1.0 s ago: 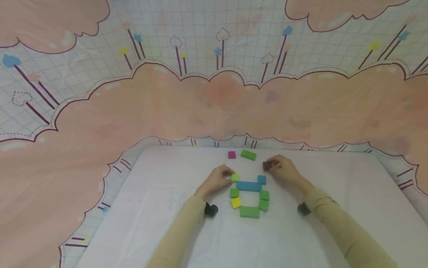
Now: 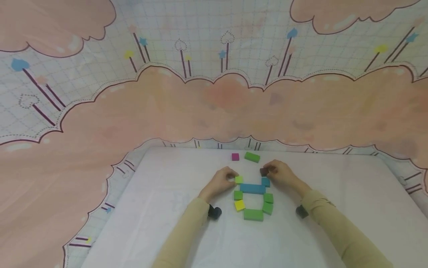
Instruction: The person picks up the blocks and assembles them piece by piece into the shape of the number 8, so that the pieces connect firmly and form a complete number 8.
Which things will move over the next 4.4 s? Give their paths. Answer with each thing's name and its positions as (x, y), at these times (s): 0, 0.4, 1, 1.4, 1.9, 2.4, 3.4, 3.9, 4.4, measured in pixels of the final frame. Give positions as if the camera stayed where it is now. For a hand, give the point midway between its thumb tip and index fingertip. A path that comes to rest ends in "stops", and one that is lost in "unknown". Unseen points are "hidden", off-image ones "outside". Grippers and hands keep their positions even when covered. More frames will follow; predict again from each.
left hand: (232, 180) (232, 179) (233, 179) (233, 179) (230, 178) (227, 172) (229, 159) (227, 156) (229, 156)

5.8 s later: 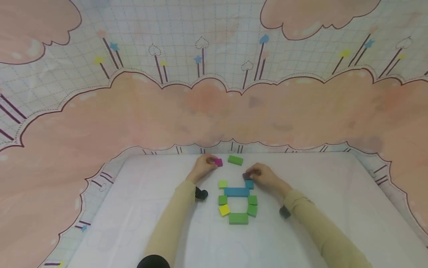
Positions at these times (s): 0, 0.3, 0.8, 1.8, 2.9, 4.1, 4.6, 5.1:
magenta cube block: (219, 162) (220, 164) (222, 168) (224, 174) stops
left hand: (213, 163) (214, 164) (215, 168) (218, 173) stops
right hand: (244, 174) (244, 174) (244, 174) (244, 174) (244, 174) (244, 173) (244, 167) (240, 158)

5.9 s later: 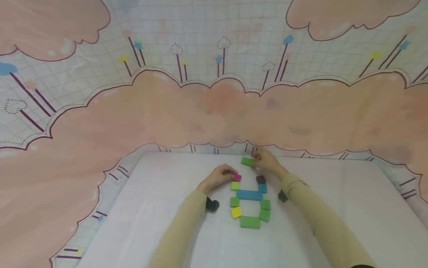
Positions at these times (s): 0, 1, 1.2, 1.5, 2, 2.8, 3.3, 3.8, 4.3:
green rectangular block: (249, 162) (249, 162) (249, 162) (248, 164) (248, 167) (249, 172) (249, 173) (249, 174) hidden
right hand: (247, 161) (246, 163) (246, 164) (246, 165) (244, 168) (245, 172) stops

